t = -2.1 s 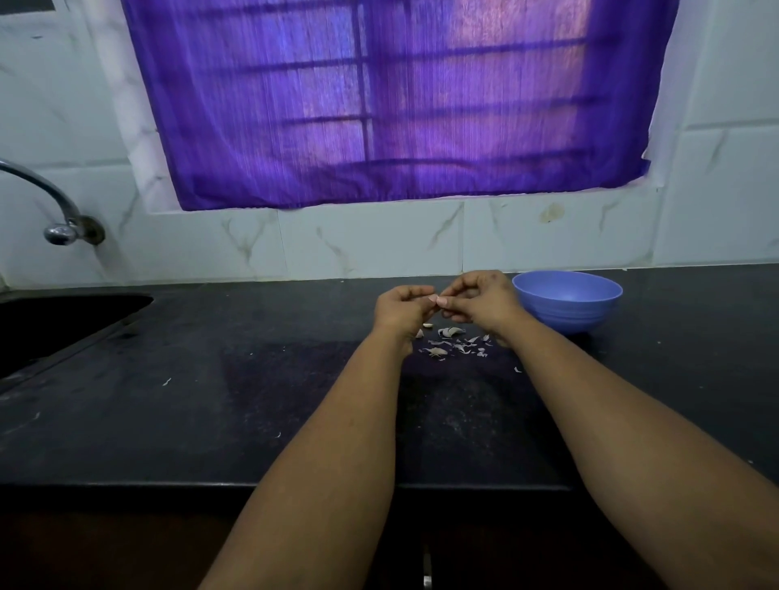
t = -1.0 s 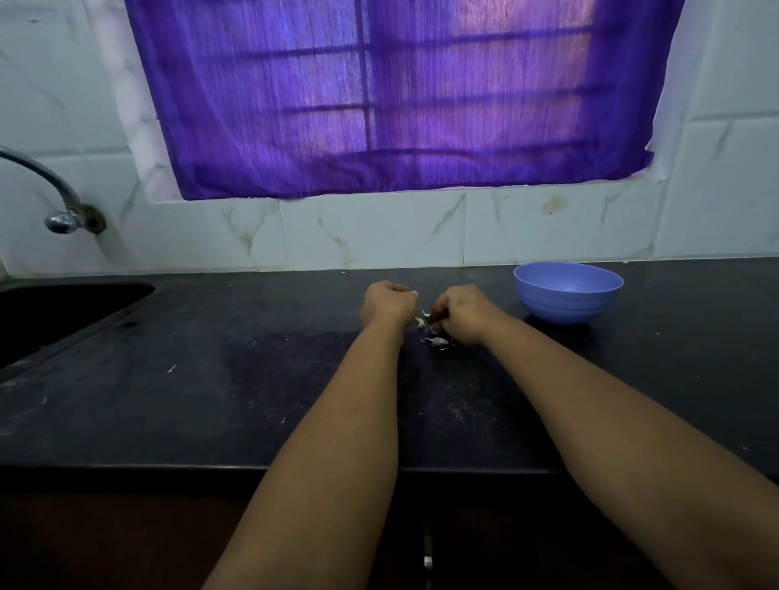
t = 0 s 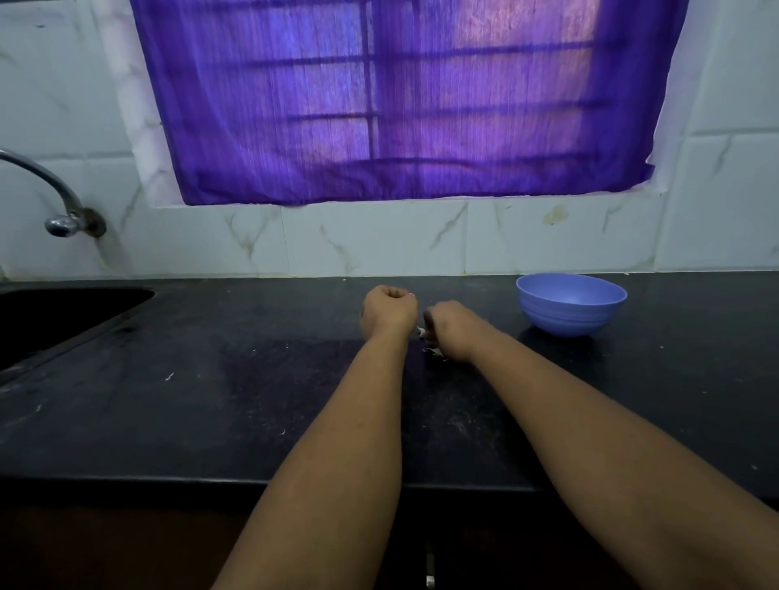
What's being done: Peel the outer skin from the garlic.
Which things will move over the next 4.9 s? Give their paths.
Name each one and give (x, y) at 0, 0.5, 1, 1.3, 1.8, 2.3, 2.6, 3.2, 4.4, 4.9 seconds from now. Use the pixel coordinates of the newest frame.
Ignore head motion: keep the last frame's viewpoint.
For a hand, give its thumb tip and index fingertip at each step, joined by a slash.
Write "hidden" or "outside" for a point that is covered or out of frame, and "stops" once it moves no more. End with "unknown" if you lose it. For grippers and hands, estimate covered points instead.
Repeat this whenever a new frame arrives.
small garlic clove: hidden hidden (453, 305) (443, 298) (443, 296) (443, 300) (463, 292) (457, 295) (450, 294) (441, 293)
left hand: (406, 296)/(407, 294) (410, 294)/(410, 294) (440, 290)/(437, 293) (443, 292)/(439, 296) (437, 294)/(442, 295) (433, 293)/(439, 302) (428, 295)/(437, 308) (451, 327)/(426, 329) (445, 298)/(450, 296) (438, 282)/(446, 289)
right hand: (436, 336)/(438, 337) (435, 333)/(437, 339) (455, 300)/(454, 307) (446, 297)/(445, 294) (444, 296)/(439, 282) (447, 294)/(445, 291) (468, 286)/(467, 285) (462, 291)/(463, 288) (451, 293)/(453, 294) (446, 287)/(445, 287)

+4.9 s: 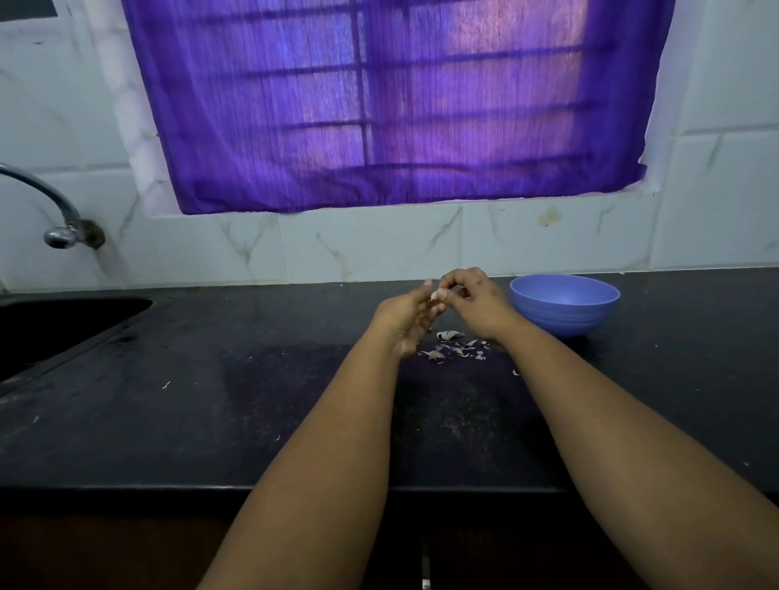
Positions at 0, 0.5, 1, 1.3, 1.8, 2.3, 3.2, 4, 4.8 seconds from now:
left hand: (432, 285)/(439, 292) (434, 288)/(435, 291) (432, 297)/(434, 290) (435, 300)/(430, 292) (445, 302)/(436, 300) (443, 306)/(429, 304) (447, 305)/(437, 303) (435, 297)/(438, 291) (440, 293)/(433, 292)
right hand: (440, 290)/(439, 290) (435, 292)/(435, 298) (451, 282)/(446, 288) (464, 306)/(463, 299) (462, 308)/(461, 306) (436, 299)/(436, 297) (444, 294)/(439, 304) (445, 292)/(447, 289) (442, 290)/(440, 300)

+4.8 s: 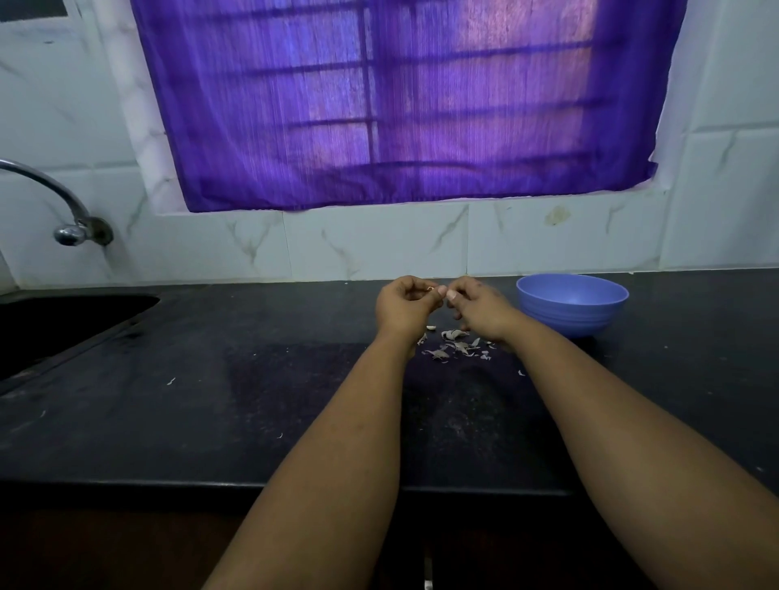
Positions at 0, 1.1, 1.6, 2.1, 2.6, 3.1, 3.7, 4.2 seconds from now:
small garlic clove: (441, 291) (442, 290) (442, 291) (446, 293) (446, 292) (451, 296) (458, 290) (456, 286)
left hand: (445, 291)/(437, 291) (447, 299)/(435, 287) (445, 297)/(435, 288) (451, 298)/(445, 292) (446, 291)/(441, 301) (449, 301)/(451, 309) (458, 295)/(459, 299) (449, 292)/(456, 298)
right hand: (447, 289)/(445, 299) (447, 287)/(450, 288) (452, 301)/(446, 297) (444, 293)/(450, 290) (445, 284)/(451, 284) (450, 296)/(450, 300) (461, 286)/(455, 288) (458, 283)/(449, 281)

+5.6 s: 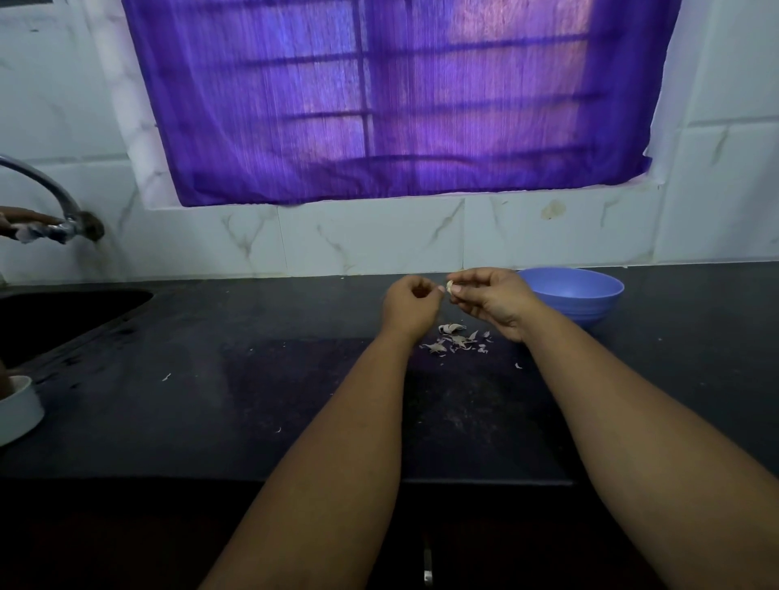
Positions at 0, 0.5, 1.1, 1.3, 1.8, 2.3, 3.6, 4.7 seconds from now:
left hand: (443, 287)/(438, 297) (438, 286)/(440, 292) (433, 284)/(437, 284) (433, 284)/(434, 283) (440, 273)/(440, 287) (438, 285)/(441, 284) (425, 281)/(428, 290) (435, 285)/(441, 285)

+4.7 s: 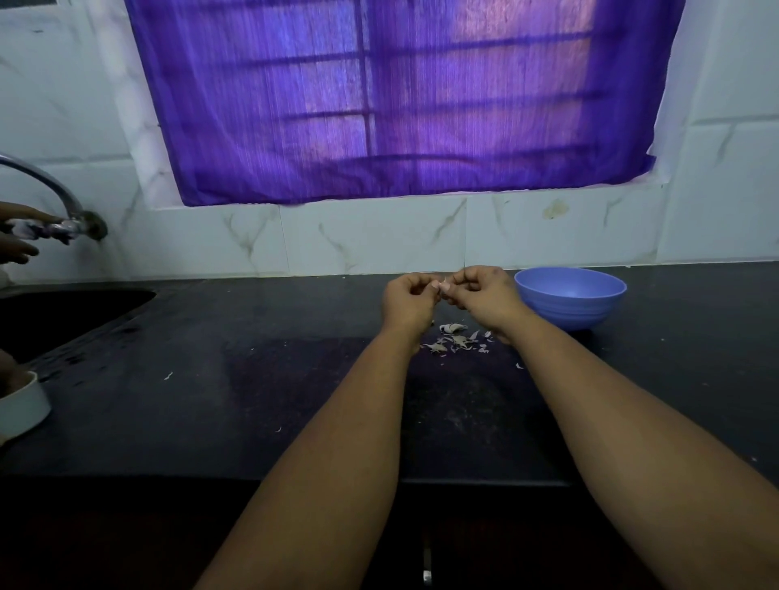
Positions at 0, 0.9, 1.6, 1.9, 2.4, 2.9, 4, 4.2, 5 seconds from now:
right hand: (440, 285)/(445, 289) (450, 284)/(450, 294) (442, 289)/(443, 290) (446, 287)/(445, 295) (447, 281)/(445, 290) (473, 275)/(457, 294) (453, 275)/(458, 287) (448, 283)/(451, 285) (448, 280)/(451, 288)

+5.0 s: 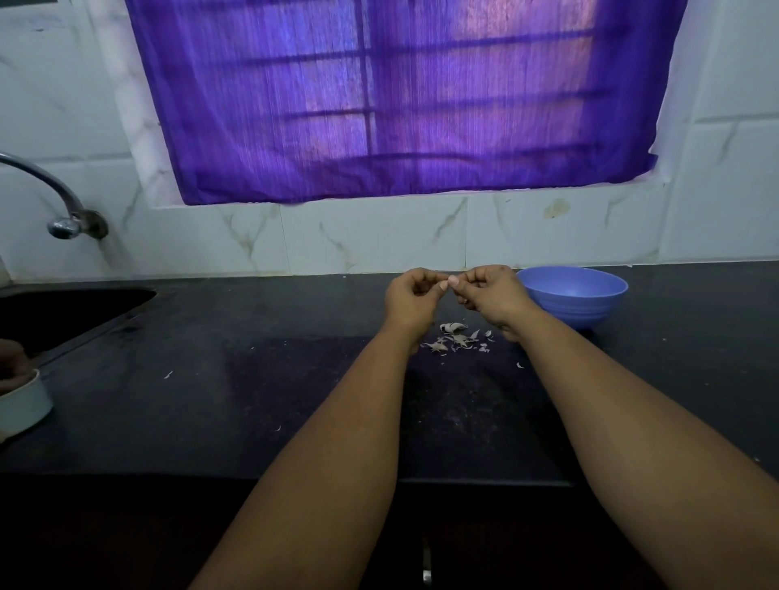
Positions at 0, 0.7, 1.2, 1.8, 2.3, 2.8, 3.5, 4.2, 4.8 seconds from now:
small garlic clove: (448, 282) (444, 286) (447, 283) (441, 293) (437, 300) (453, 295) (451, 281) (452, 273) hidden
left hand: (446, 283)/(445, 281) (440, 284)/(443, 284) (446, 279)/(441, 298) (422, 288)/(425, 298) (442, 302)/(446, 301) (448, 299)/(450, 296) (446, 276)/(447, 286) (438, 280)/(451, 284) (469, 322)/(470, 285)
right hand: (448, 279)/(451, 287) (446, 284)/(451, 291) (456, 279)/(458, 271) (476, 307)/(471, 305) (476, 310)/(470, 306) (463, 280)/(453, 283) (454, 274)/(450, 285) (455, 267)/(449, 277) (563, 272)/(550, 263)

